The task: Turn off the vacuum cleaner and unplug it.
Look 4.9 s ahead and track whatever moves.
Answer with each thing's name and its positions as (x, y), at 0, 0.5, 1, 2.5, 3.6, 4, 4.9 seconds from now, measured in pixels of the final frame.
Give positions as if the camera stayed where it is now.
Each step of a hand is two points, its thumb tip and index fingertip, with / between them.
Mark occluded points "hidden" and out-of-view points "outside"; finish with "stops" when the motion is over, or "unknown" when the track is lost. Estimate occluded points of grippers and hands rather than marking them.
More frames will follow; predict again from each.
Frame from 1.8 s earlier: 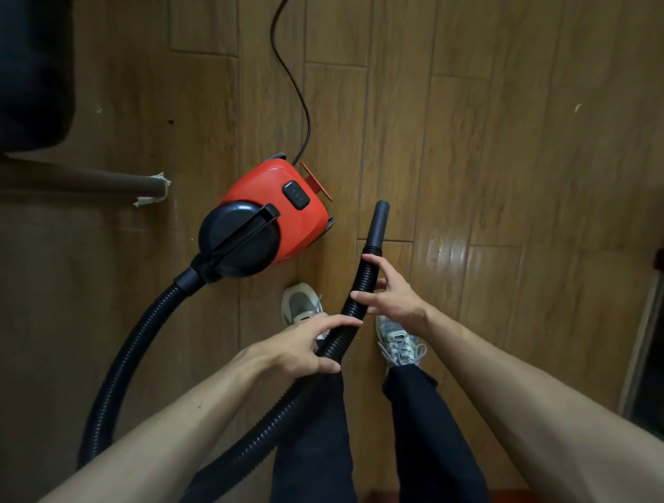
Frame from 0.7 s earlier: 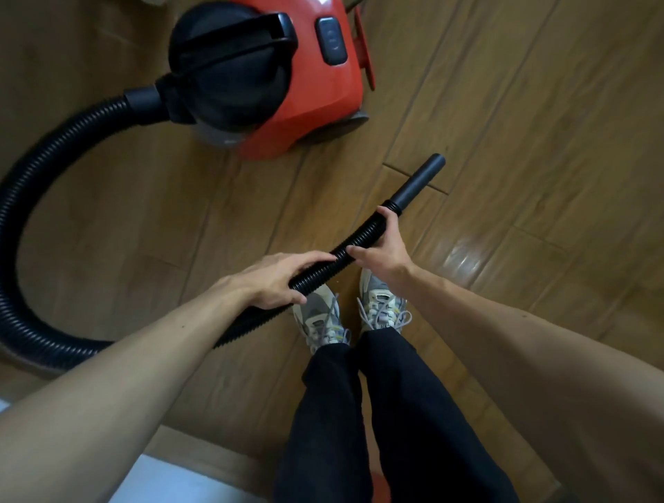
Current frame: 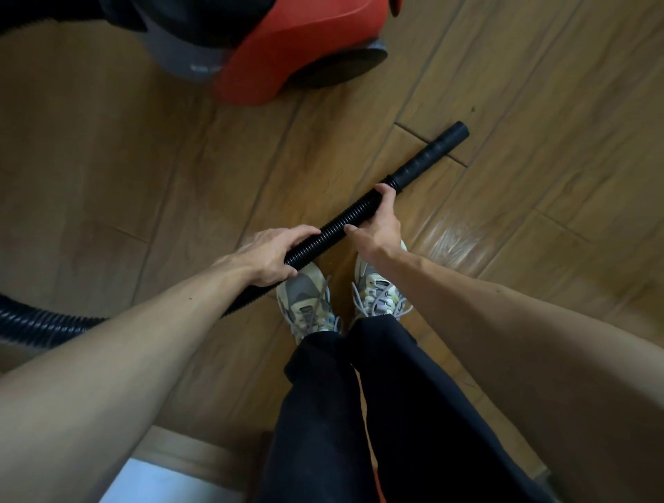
black ribbed vacuum hose: (47, 329) (87, 337) (87, 337) hidden hidden hidden hidden
left hand: (298, 271)/(318, 226) (236, 212)/(220, 113) unknown
right hand: (351, 225)/(375, 187) (346, 198)/(372, 125) unknown

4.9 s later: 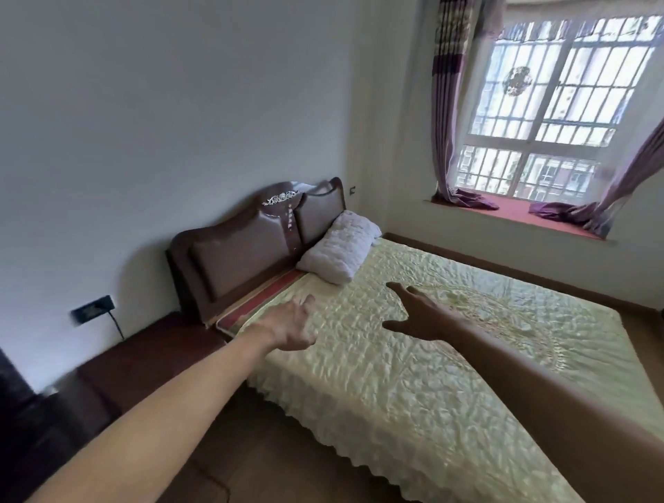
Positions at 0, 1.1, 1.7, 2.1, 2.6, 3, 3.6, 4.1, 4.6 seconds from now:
left hand: (318, 334)/(314, 292) (176, 266)/(162, 239) (141, 260)/(122, 246) (123, 274)/(99, 261) (107, 299)/(83, 293) (116, 320)/(94, 316) (137, 335)/(122, 337) (135, 340)/(133, 335) (137, 336)/(131, 329)
right hand: (380, 324)/(386, 281) (233, 248)/(229, 221) (177, 238)/(166, 219) (157, 255)/(141, 241) (132, 276)/(117, 265) (125, 291)/(113, 283) (101, 308)/(104, 308) stops

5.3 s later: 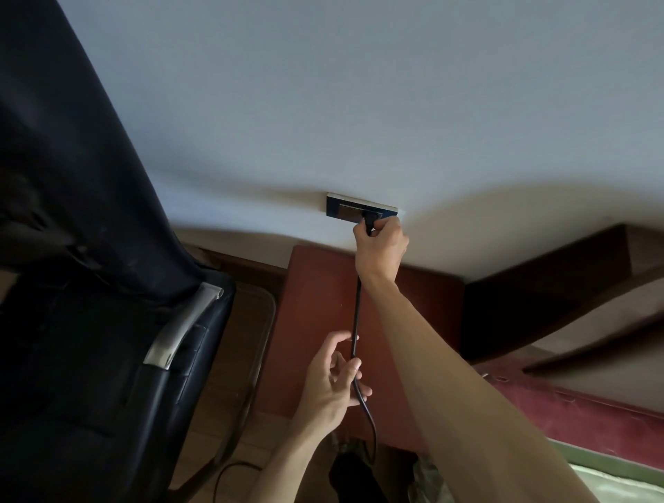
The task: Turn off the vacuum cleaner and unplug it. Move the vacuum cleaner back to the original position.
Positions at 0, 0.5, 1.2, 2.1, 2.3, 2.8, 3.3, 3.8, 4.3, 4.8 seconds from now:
black power cord with plug: (370, 219) (369, 222) (341, 272) hidden hidden hidden hidden hidden hidden hidden
left hand: (359, 358)/(360, 338) (340, 356)/(344, 335) (307, 420)/(313, 400) unknown
right hand: (364, 221)/(373, 230) (363, 222)/(373, 232) (338, 266)/(347, 279) unknown

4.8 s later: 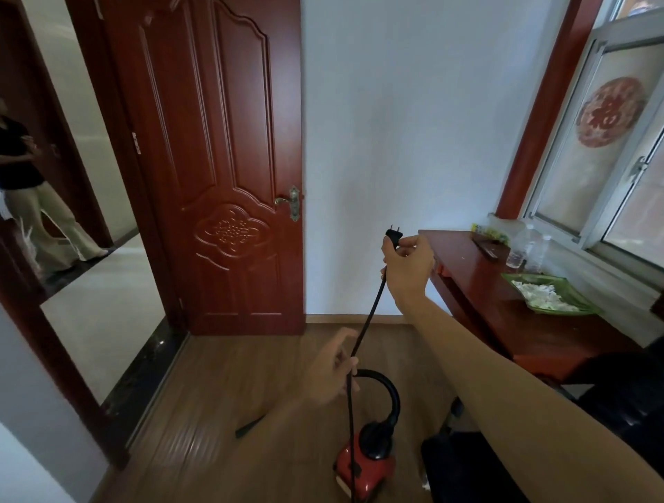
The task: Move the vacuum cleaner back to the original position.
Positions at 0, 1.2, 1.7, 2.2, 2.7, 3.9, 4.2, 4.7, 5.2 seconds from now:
black power cord with plug: (394, 238) (410, 255) (418, 305) (415, 355) (399, 395) (389, 423) stops
left hand: (355, 356)/(361, 337) (366, 313)/(371, 305) (379, 344)/(385, 340) (377, 390)/(384, 385) (359, 425)/(367, 421) (355, 459)/(356, 456) (355, 462)/(354, 460) (354, 448)/(351, 442) (331, 407)/(330, 401)
right hand: (388, 239)/(400, 246) (399, 251)/(403, 255) (412, 297)/(415, 301) (412, 348)/(416, 353) (396, 388)/(399, 394) (387, 418)/(390, 423) (387, 420)/(390, 426) (380, 419)/(388, 424) (380, 421)/(386, 431)

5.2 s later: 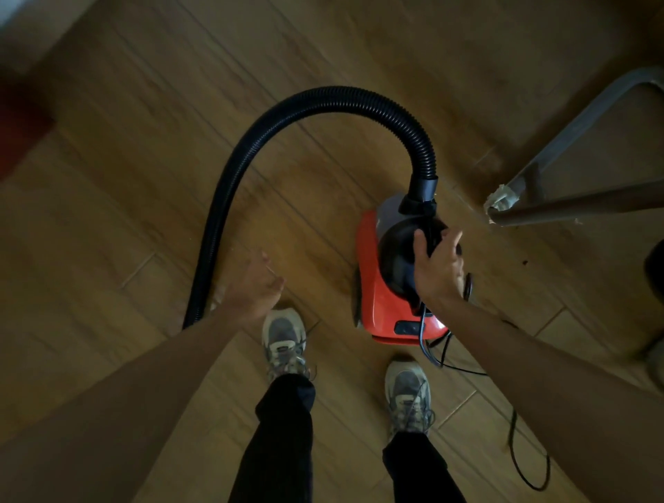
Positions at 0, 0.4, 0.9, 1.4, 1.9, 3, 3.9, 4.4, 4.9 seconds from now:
red and black canister vacuum cleaner: (407, 272) (407, 272) (407, 272) (399, 276) (384, 248) hidden hidden hidden hidden
black ribbed vacuum hose: (249, 145) (260, 135) (272, 131) (243, 106) outside hidden hidden hidden hidden
black power cord with plug: (430, 211) (430, 211) (430, 211) (418, 212) (390, 105) hidden hidden hidden hidden
left hand: (282, 275)/(267, 258) (243, 223)/(222, 202) (237, 217)/(224, 199) (222, 218)/(216, 213) (130, 134)/(127, 136) unknown
right hand: (421, 229)/(440, 233) (424, 231)/(442, 239) (422, 234)/(443, 239) (408, 237)/(429, 242) (382, 147)/(410, 147) unknown

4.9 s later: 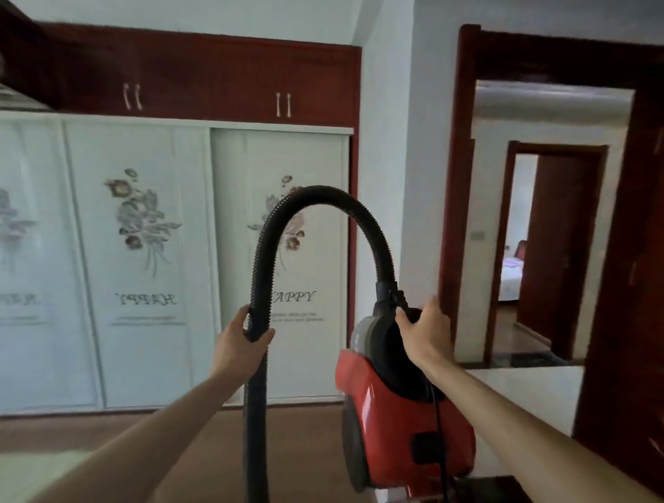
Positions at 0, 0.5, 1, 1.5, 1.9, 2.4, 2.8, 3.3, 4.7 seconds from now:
red and black canister vacuum cleaner: (403, 402) (306, 358) (262, 338) (237, 307) (229, 294) (209, 283) (185, 284) (147, 281) (38, 281)
black ribbed vacuum hose: (270, 239) (186, 241) (146, 243) (142, 237) (144, 236) (125, 235) (104, 239) (63, 242) outside
black power cord with plug: (399, 300) (296, 282) (251, 272) (227, 256) (218, 252) (197, 248) (175, 250) (136, 250) (23, 252)
left hand: (271, 328)/(253, 305) (201, 317)/(179, 304) (167, 309)/(146, 300) (160, 286)/(145, 279) (161, 280)/(147, 274) (148, 275)/(131, 271) (125, 275)/(109, 272) (87, 278)/(75, 273) outside
right hand: (401, 306)/(419, 306) (296, 288)/(309, 288) (254, 278)/(264, 280) (229, 261)/(237, 263) (220, 256)/(227, 257) (198, 252)/(204, 253) (175, 253)/(181, 255) (136, 254)/(143, 255) (23, 256)/(30, 257)

